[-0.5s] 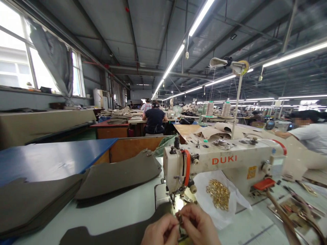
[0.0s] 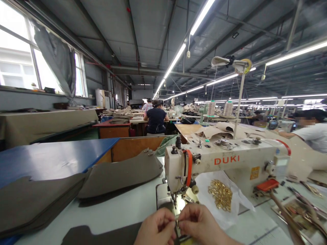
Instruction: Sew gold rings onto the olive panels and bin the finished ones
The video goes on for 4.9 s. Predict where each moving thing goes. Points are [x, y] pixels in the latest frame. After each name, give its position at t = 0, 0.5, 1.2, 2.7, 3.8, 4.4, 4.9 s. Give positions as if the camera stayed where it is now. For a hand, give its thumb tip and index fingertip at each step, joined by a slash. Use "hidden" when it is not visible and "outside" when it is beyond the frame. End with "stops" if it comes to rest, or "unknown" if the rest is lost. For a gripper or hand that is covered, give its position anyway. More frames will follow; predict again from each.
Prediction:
olive fabric panel: [123, 235] [121, 238] [120, 243] [122, 241] outside outside outside
small gold ring: [177, 222] [176, 218] [175, 225] [177, 219] [170, 224] [174, 220] [175, 217]
right hand: [175, 227]/[179, 224] [176, 218]/[177, 219] [178, 230]/[178, 230] [177, 223]/[179, 227] [178, 226]/[175, 226] [175, 222]/[177, 224] [177, 219]/[176, 224]

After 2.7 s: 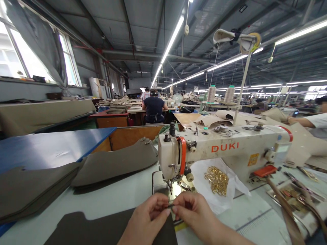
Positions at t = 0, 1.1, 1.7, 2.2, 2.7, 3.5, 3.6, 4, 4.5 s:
olive fabric panel: [112, 228] [112, 238] [112, 244] outside [116, 242] [117, 233] [117, 235] [117, 235] [121, 230]
small gold ring: [171, 206] [165, 210] [168, 205] [170, 202] [175, 215] hidden hidden hidden hidden
left hand: [168, 211]/[170, 207] [158, 219]/[162, 205] [164, 209]/[168, 216] [165, 207]/[168, 216] stops
right hand: [171, 210]/[173, 213] [173, 211]/[170, 211] [169, 207]/[171, 209] [171, 204]/[171, 209] [183, 234]/[177, 230] [174, 230]/[171, 224] [174, 230]/[171, 225] [173, 229]/[171, 225] [171, 231]/[174, 231]

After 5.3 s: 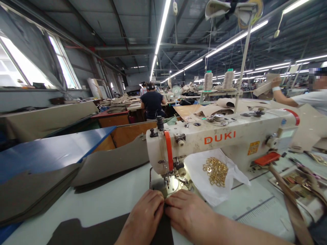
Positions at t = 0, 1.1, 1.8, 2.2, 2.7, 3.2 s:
olive fabric panel: [113, 230] [124, 207] [125, 208] [122, 212] [123, 213] [125, 206]
left hand: [160, 201]/[166, 207] [163, 186]/[169, 189] [163, 185]/[169, 187] [164, 186]/[169, 187] [162, 189]/[169, 187] [161, 186]/[168, 185]
right hand: [168, 222]/[166, 218] [171, 201]/[172, 200] [171, 198]/[171, 198] [171, 202]/[171, 200] [170, 206]/[170, 204] [170, 200]/[171, 202]

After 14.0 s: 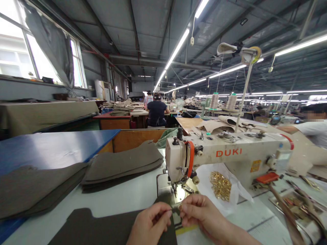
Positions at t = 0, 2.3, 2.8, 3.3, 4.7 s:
olive fabric panel: [113, 228] hidden hidden [122, 221] [116, 229]
small gold ring: [178, 207] hidden [168, 214] [169, 214] [171, 217]

